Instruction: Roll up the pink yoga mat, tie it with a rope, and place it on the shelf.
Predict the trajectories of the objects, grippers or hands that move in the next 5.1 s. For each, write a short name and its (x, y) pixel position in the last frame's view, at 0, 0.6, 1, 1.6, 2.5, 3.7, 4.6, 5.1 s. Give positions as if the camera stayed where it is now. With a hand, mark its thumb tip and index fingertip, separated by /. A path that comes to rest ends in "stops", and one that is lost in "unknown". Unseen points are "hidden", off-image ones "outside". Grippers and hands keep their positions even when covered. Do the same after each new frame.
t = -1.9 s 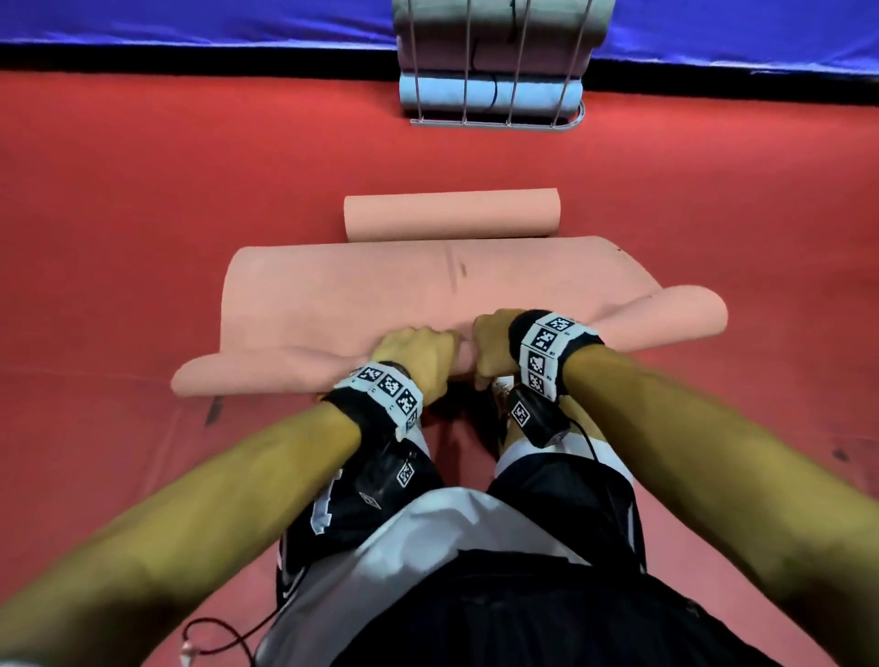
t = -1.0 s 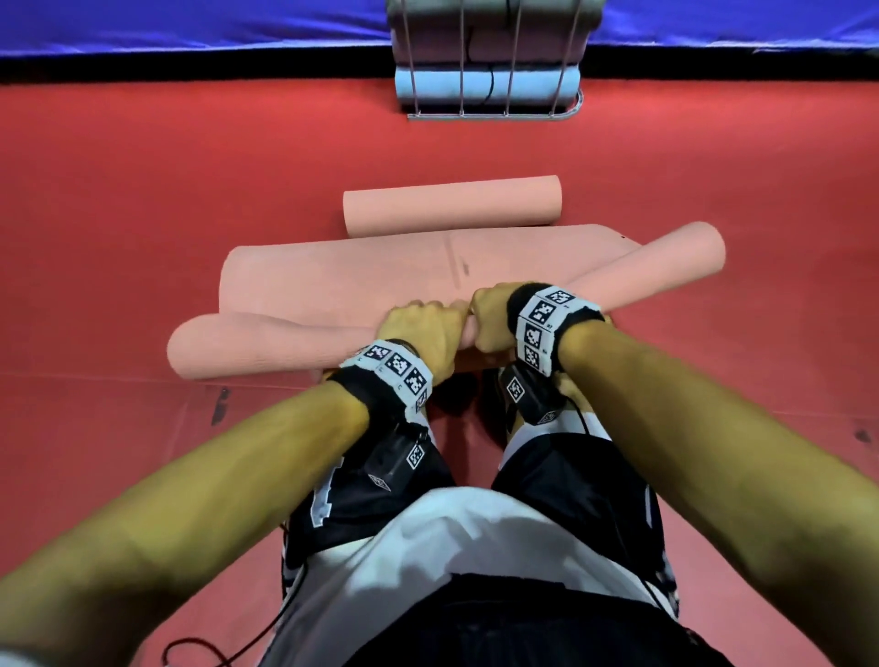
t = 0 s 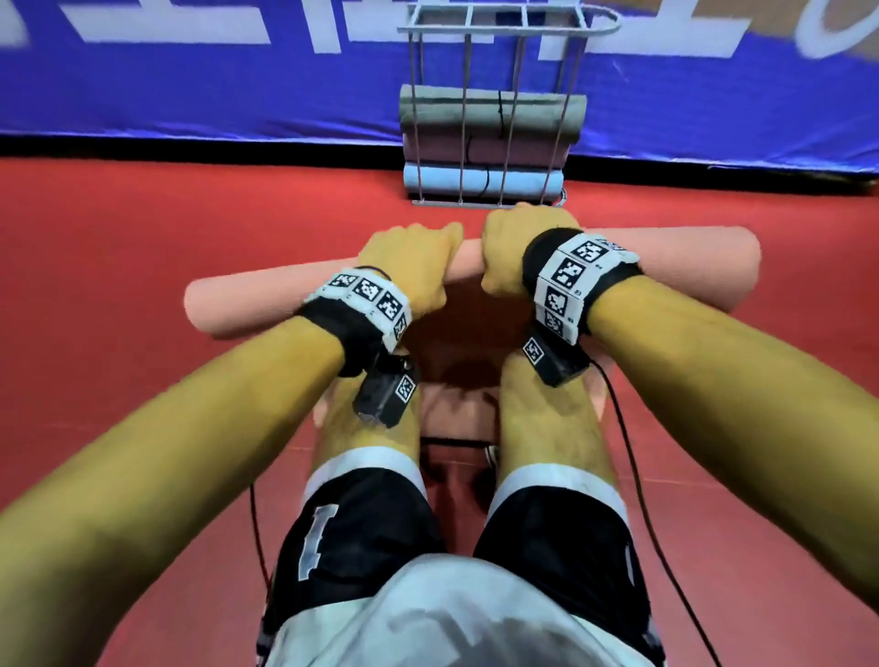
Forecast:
pink yoga mat: (467, 282) (467, 376) (465, 375) (466, 365) (455, 345) (458, 379) (467, 353) (469, 345)
left hand: (434, 283)/(446, 250) (436, 444)/(455, 420) (440, 420)/(459, 387) (445, 420)/(452, 368) (437, 388)/(452, 337) (439, 447)/(458, 382) (451, 392)/(462, 344) (459, 388)/(460, 329)
right hand: (491, 274)/(494, 252) (505, 426)/(497, 392) (507, 417)/(501, 397) (505, 396)/(505, 371) (501, 387)/(496, 359) (508, 443)/(496, 424) (485, 403)/(476, 361) (488, 370)/(481, 334)

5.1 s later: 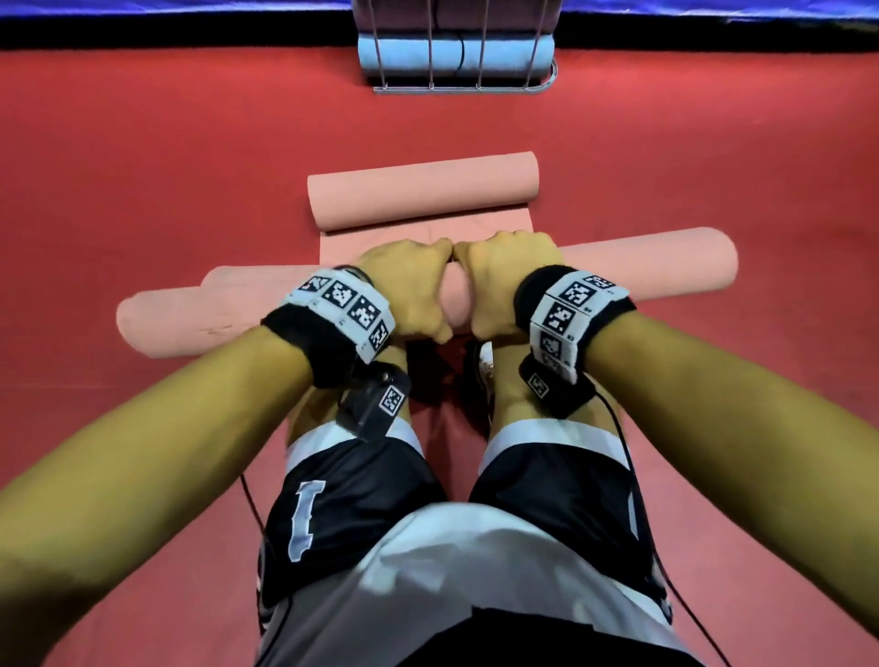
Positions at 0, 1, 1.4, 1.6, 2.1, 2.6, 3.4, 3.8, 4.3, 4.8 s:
pink yoga mat: (455, 286) (443, 141) (467, 220) (463, 325) (459, 341) (463, 320) (466, 281) (466, 274) (468, 248) (457, 246)
left hand: (445, 339)/(442, 266) (410, 185)/(410, 88) (424, 290)/(451, 207) unknown
right hand: (478, 315)/(467, 271) (486, 150)/(481, 82) (512, 282)/(502, 193) (512, 390)/(502, 324) (502, 410)/(491, 361) (498, 407)/(488, 304) (487, 351)/(480, 254) (492, 315)/(484, 252) (516, 302)/(502, 207) (527, 306)/(501, 217)

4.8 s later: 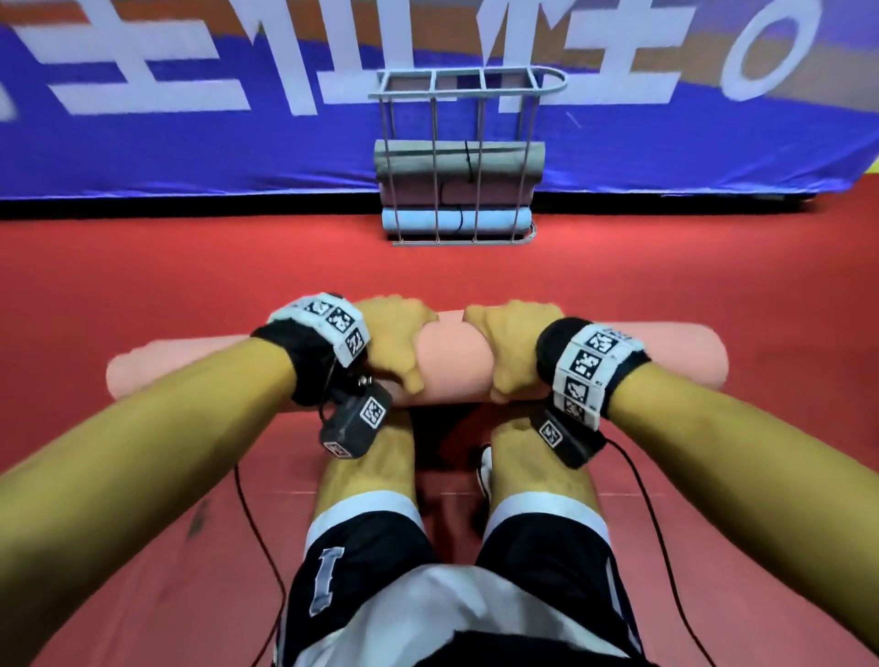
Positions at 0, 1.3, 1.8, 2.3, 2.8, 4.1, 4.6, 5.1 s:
pink yoga mat: (450, 358) (449, 398) (451, 399) (469, 401) (465, 397) (461, 326) (466, 413) (466, 403)
left hand: (415, 397)/(421, 354) (437, 445)/(428, 407) (431, 441)/(431, 411) (426, 420)/(412, 398) (445, 452)/(441, 370) (415, 371)/(433, 301) unknown
right hand: (501, 399)/(480, 339) (482, 437)/(479, 383) (479, 452)/(483, 381) (506, 428)/(552, 387) (500, 421)/(547, 396) (515, 372)/(509, 294) (517, 461)/(499, 384) (511, 440)/(503, 377)

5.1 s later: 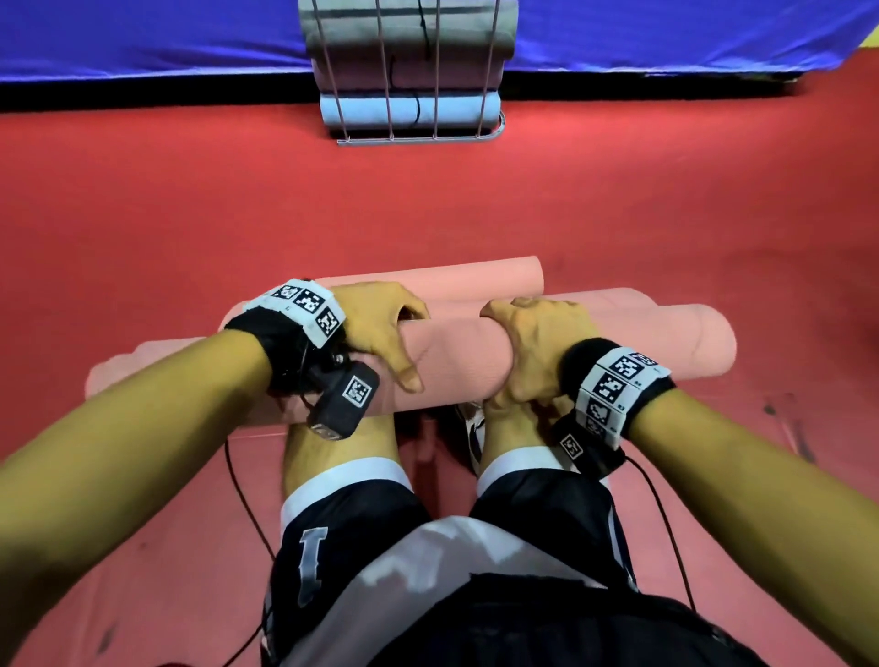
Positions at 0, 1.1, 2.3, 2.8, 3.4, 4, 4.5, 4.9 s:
pink yoga mat: (448, 358) (449, 325) (452, 372) (450, 359) (445, 335) (439, 318) (412, 169) (443, 360)
left hand: (421, 400)/(416, 355) (419, 377)/(433, 284) (416, 424)/(443, 361) unknown
right hand: (501, 395)/(488, 321) (480, 361)/(473, 290) (506, 420)/(484, 337) (492, 403)/(483, 320) (479, 381)/(475, 309) (475, 393)/(475, 290) (472, 221)/(435, 93) (497, 406)/(466, 319)

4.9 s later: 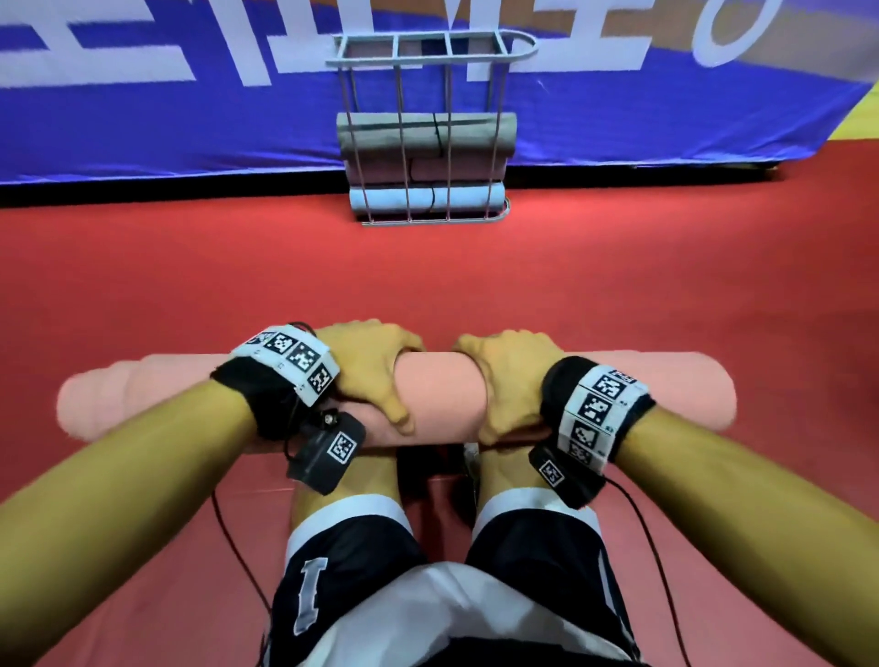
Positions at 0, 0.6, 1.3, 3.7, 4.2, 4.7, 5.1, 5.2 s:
pink yoga mat: (437, 396) (439, 396) (438, 384) (444, 397) (443, 384) (447, 371) (449, 365) (449, 363)
left hand: (417, 432)/(427, 370) (425, 413)/(428, 389) (428, 437)/(421, 356) (437, 436)/(435, 370) (442, 425)/(438, 359) (444, 425)/(433, 331) (446, 408)/(439, 326) (447, 406)/(437, 325)
right hand: (484, 437)/(458, 362) (479, 439)/(449, 357) (454, 421)/(445, 350) (480, 441)/(469, 375) (474, 451)/(456, 342) (473, 419)/(458, 351) (480, 425)/(464, 328) (479, 405)/(461, 323)

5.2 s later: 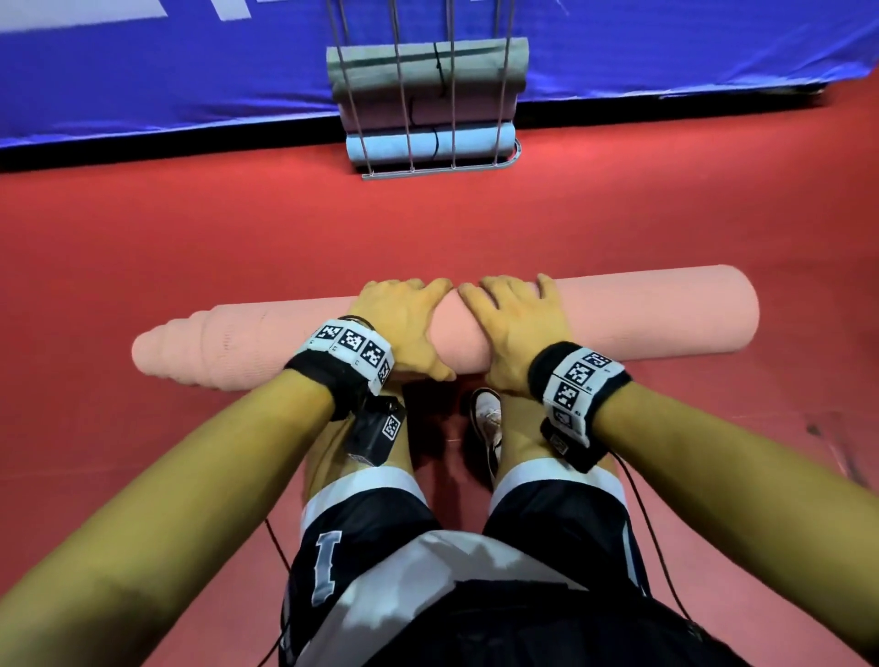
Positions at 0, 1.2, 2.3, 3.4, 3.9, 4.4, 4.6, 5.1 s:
pink yoga mat: (457, 331) (452, 358) (452, 319) (458, 355) (452, 337) (451, 337) (457, 330) (462, 362)
left hand: (457, 379)/(444, 290) (441, 396)/(440, 327) (447, 368)/(441, 277) (460, 412)/(456, 318) (460, 368)/(449, 300) (445, 391)/(435, 285) (451, 384)/(442, 284) (459, 422)/(439, 346)
right hand: (491, 376)/(470, 288) (498, 418)/(467, 305) (487, 370)/(464, 271) (486, 405)/(459, 323) (476, 398)/(462, 306) (472, 404)/(466, 292) (495, 384)/(471, 282) (511, 418)/(474, 328)

